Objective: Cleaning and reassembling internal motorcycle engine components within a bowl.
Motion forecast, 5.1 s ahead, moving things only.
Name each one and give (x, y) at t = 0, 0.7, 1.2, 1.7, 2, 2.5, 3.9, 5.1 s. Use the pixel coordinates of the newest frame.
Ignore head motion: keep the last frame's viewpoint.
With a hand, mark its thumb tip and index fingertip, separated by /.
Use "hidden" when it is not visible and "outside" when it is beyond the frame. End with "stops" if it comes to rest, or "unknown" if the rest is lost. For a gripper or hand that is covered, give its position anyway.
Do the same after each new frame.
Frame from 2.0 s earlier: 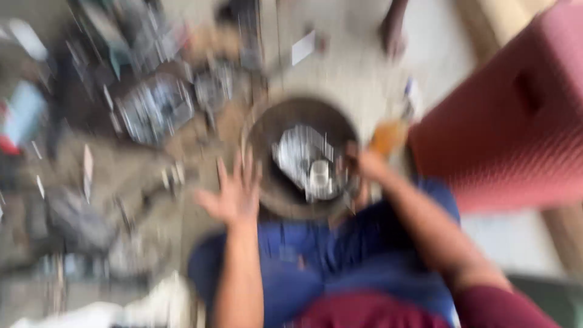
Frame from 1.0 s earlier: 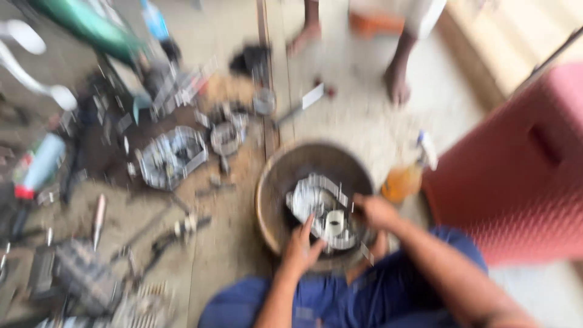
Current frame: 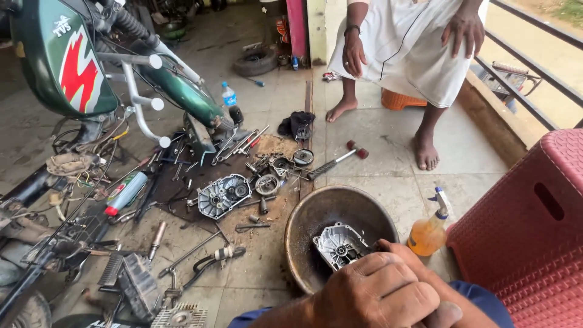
thin dark metal scraper blade: (372, 247) (372, 247) (370, 251) (371, 250) (370, 251) (372, 255) (402, 250) (404, 259)
large round grimy bowl: (341, 239) (341, 239) (341, 239) (341, 239) (341, 239) (341, 239) (340, 252) (337, 249)
right hand: (407, 309)/(393, 299) (376, 254)/(375, 247) (379, 257)/(379, 249) (377, 256)/(377, 249) (376, 257)/(375, 250) (374, 263)/(374, 254) (405, 250)/(400, 247) (395, 263)/(400, 257)

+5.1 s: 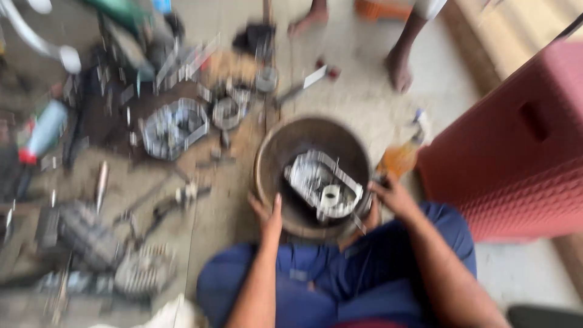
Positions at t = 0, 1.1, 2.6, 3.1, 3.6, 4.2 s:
thin dark metal scraper blade: (379, 180) (365, 182) (346, 211) (345, 211) (365, 203) (360, 190)
left hand: (278, 197)/(249, 195) (269, 198)/(248, 194) (306, 217)/(306, 196) (315, 224)/(306, 196) (317, 227)/(306, 196) (318, 227)/(306, 196)
right hand: (370, 185)/(375, 178) (366, 187)/(368, 183) (357, 217)/(344, 212) (359, 213)/(345, 209) (368, 204)/(368, 199) (367, 191)/(367, 187)

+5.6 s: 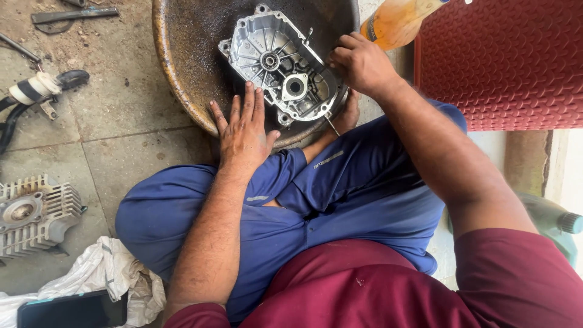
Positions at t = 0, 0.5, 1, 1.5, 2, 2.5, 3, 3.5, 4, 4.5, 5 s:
aluminium crankcase half with long stud: (281, 67) (281, 67) (283, 70) (273, 65) (277, 29) (263, 57) (275, 64) (275, 64) (278, 60) stops
thin dark metal scraper blade: (323, 68) (350, 80) (355, 56) (361, 26) outside (339, 47) (383, 24) (366, 40) (331, 61) (321, 77) (330, 17)
large round grimy bowl: (257, 53) (257, 53) (257, 53) (253, 37) (257, 42) (260, 56) (260, 57) (254, 58) stops
left hand: (278, 136)/(257, 88) (277, 135)/(254, 88) (250, 99)/(208, 71) (205, 93)/(181, 79) (205, 95)/(173, 88) (197, 104)/(169, 91) (193, 103)/(162, 91) (199, 90)/(142, 75) (294, 107)/(266, 37) (290, 101)/(257, 39) (288, 101)/(252, 41)
right hand: (336, 67)/(336, 63) (358, 83)/(358, 78) (318, 122)/(316, 107) (311, 104)/(303, 100) (334, 7)/outside (315, 41)/(317, 44) (355, 33)/(354, 38) (367, 54)/(363, 45) (340, 68)/(345, 60) (329, 78)/(334, 72) (337, 31)/(341, 27)

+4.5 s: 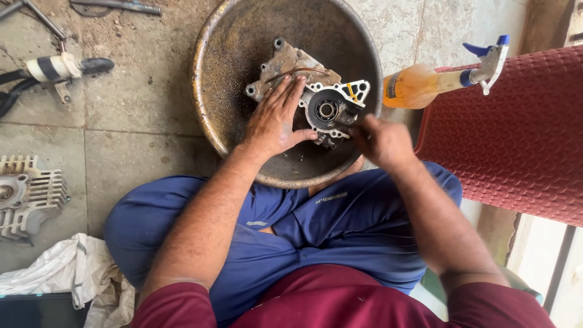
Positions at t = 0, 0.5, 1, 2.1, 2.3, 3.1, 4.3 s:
thin dark metal scraper blade: (350, 125) (372, 75) hidden hidden hidden hidden (357, 129)
left hand: (316, 140)/(300, 77) (314, 138)/(293, 77) (307, 137)/(288, 77) (265, 110)/(280, 78) (266, 112)/(280, 77) stops
right hand: (357, 128)/(363, 123) (375, 89)/(379, 86) (338, 103)/(342, 99) (322, 106)/(308, 105) (329, 120)/(319, 120) (324, 113)/(310, 110) (367, 130)/(360, 128)

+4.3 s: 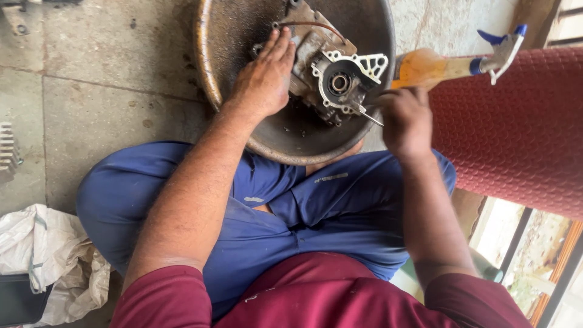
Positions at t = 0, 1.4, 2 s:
thin dark metal scraper blade: (372, 106) (352, 117) hidden
left hand: (272, 81)/(290, 40) (287, 83)/(298, 35) (290, 77)/(300, 24)
right hand: (381, 107)/(376, 104) (355, 129)/(358, 127) (350, 127)/(357, 124)

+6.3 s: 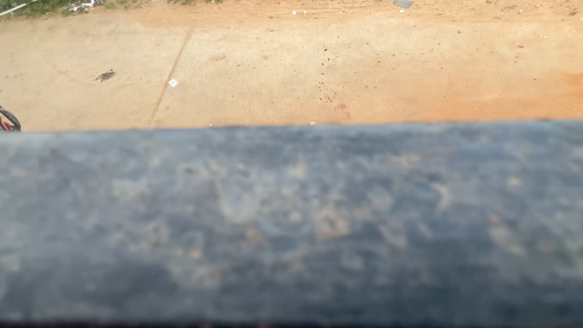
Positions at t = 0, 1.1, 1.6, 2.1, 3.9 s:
right hand: (408, 311)/(416, 307) (461, 323)/(463, 315) unknown

